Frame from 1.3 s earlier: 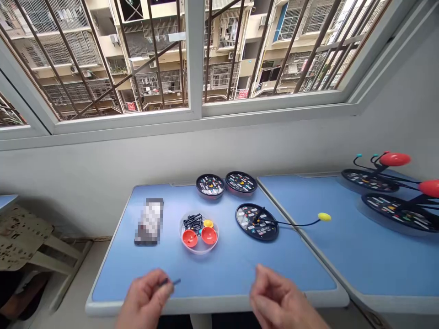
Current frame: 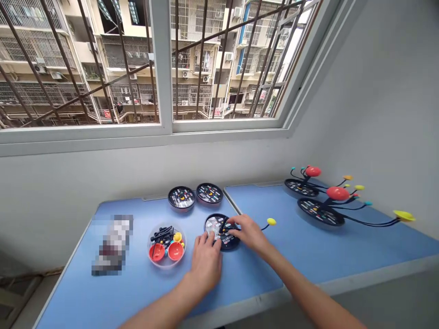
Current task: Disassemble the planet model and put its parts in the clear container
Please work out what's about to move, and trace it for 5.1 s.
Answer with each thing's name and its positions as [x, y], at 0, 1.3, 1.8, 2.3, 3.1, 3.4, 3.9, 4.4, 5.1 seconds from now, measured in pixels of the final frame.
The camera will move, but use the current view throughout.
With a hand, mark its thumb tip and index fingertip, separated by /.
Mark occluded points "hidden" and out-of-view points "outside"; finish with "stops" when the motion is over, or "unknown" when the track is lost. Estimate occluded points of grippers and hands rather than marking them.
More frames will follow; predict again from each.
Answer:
long curved black rod: [261, 229] [206, 271] [181, 325] [205, 327] [168, 322] outside [132, 265] hidden hidden
yellow planet ball: [272, 221] [232, 280] hidden hidden hidden [189, 326] [205, 290] [200, 263] [175, 236]
left hand: [220, 255]/[223, 244] [192, 312]/[185, 315] outside outside [154, 320]/outside [178, 327]/outside [148, 255]/[147, 272] [172, 232]/[172, 237] [153, 249]/[156, 249]
right hand: [232, 229]/[228, 226] outside [192, 324]/[181, 318] [207, 324]/outside [185, 322]/[190, 322] outside/[180, 323] [197, 296]/[202, 300] [196, 268]/[194, 262] [176, 240]/[172, 237]

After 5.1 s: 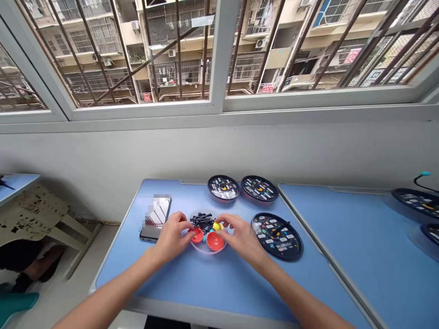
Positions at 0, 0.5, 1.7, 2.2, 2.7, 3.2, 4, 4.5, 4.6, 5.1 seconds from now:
black printed base disc: [276, 236] [276, 236] [247, 322] outside [182, 307] [178, 295] [208, 228] stops
clear container full of parts: [207, 235] [207, 235] [207, 235] [207, 235] [207, 235] [207, 235] [207, 235] [207, 235] [207, 235] [212, 248]
short black center post: [283, 227] [283, 227] hidden [243, 251] [216, 225] hidden hidden hidden hidden hidden
left hand: [192, 232]/[195, 233] [196, 249]/[202, 237] outside/[226, 288] outside/[215, 305] [165, 299]/[162, 274] [158, 274]/[159, 262] [189, 212]/[194, 211] [191, 213]/[195, 208] stops
right hand: [218, 230]/[214, 226] [251, 252]/[249, 254] unknown

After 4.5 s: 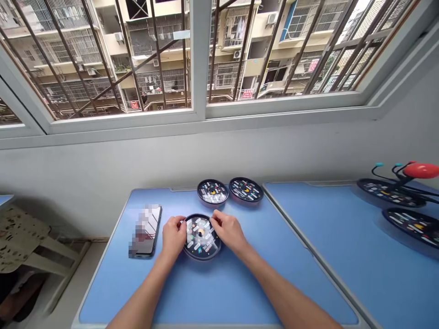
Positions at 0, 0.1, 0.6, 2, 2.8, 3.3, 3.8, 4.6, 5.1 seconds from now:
black printed base disc: [201, 237] [202, 236] [200, 236] [206, 238] [201, 200] [213, 184] stops
clear container full of parts: [202, 259] [202, 259] [204, 260] [213, 262] [205, 219] [214, 198] stops
planet model with black base and arms: [414, 227] [414, 227] [414, 227] [414, 227] [414, 227] [414, 227] [414, 227] [434, 224] [367, 230]
clear round container: [409, 239] [409, 239] [409, 239] [409, 239] [409, 239] [409, 239] [409, 239] [422, 233] [362, 242]
red sun half shell: hidden hidden outside outside outside outside outside outside [411, 213]
left hand: [183, 222]/[186, 217] [182, 222]/[185, 213] [182, 222]/[187, 216] [195, 219]/[192, 231] [189, 191]/[191, 202] [203, 178]/[198, 177] unknown
right hand: [214, 219]/[212, 226] [214, 219]/[210, 224] [210, 223]/[209, 228] [217, 221]/[217, 226] [235, 203]/[226, 211] [234, 205]/[231, 216] [224, 207]/[224, 220] [402, 229]/[406, 226] [365, 247]/[360, 244]

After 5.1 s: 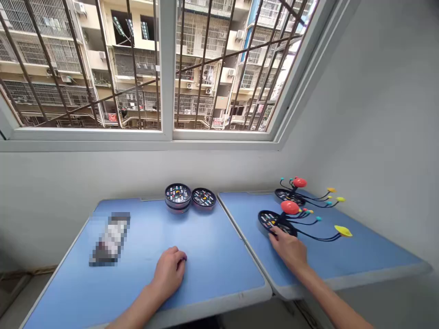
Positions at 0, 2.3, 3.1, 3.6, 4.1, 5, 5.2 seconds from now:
planet model with black base and arms: [277, 224] outside outside [168, 308] [189, 270] [211, 230] [214, 234]
clear round container: [274, 232] outside outside outside [154, 269] [165, 245] [165, 245]
red sun half shell: [286, 207] [167, 325] [184, 289] [192, 273] [201, 246] [211, 216] [210, 216]
red sun half shell: [294, 208] [180, 322] [196, 289] [203, 274] [210, 246] [218, 217] [216, 217]
left hand: [180, 259]/[187, 262] outside/[162, 300] unknown
right hand: [271, 234]/[270, 233] [176, 284]/[172, 293] [156, 302]/[164, 322] [170, 269]/[182, 271] unknown

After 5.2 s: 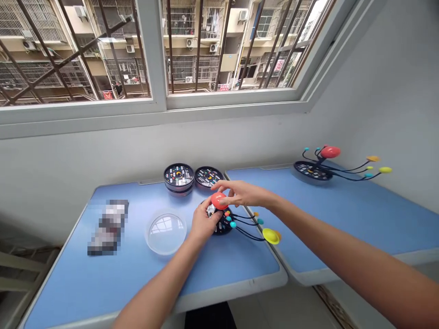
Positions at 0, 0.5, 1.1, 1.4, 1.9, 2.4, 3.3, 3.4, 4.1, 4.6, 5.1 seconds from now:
planet model with black base and arms: [221, 220] [220, 219] [217, 219] [217, 220] [212, 220] stops
red sun half shell: [215, 200] [218, 202] [227, 182] [219, 191] [187, 241] [157, 303] outside outside outside [149, 293] [160, 239]
red sun half shell: [223, 201] [225, 202] [237, 181] [230, 190] [197, 241] [171, 295] outside outside outside [169, 285] [173, 238]
left hand: [221, 211]/[222, 196] [226, 209]/[228, 206] [222, 210]/[228, 212] [223, 211]/[227, 207] [195, 258]/[186, 226] [163, 315]/[163, 284] outside/[167, 310] outside/[169, 328] outside/[150, 315] [150, 304]/[154, 266] [162, 244]/[162, 224]
right hand: [218, 202]/[213, 193] [220, 208]/[215, 198] [226, 193]/[221, 185] [216, 197]/[215, 186] [195, 255]/[185, 229] [158, 324]/[152, 285] outside outside/[143, 327] outside/[164, 318] [160, 299]/[165, 270] [169, 248]/[170, 233]

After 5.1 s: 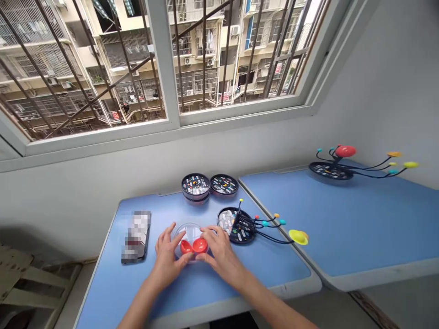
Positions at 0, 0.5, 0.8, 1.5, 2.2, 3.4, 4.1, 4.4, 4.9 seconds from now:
short curved black rod: [239, 208] [239, 208] [237, 213] [239, 199] [214, 266] [234, 283] [209, 303] [176, 245] hidden
tiny yellow planet ball: [241, 200] [241, 200] hidden hidden [223, 273] [243, 301] hidden hidden hidden
left hand: [189, 251]/[187, 232] [229, 265]/[236, 263] [238, 227]/[236, 214] [241, 215]/[242, 213] [207, 265]/[208, 274] [175, 299]/[183, 296] [214, 303]/[213, 322] [176, 247]/[180, 253] [183, 233]/[194, 229]
right hand: [197, 255]/[197, 241] [236, 225]/[235, 229] [245, 210]/[234, 213] [244, 201]/[240, 205] [210, 283]/[208, 275] [231, 275]/[243, 297] [208, 305]/[216, 301] [209, 268]/[216, 277] [202, 235]/[196, 235]

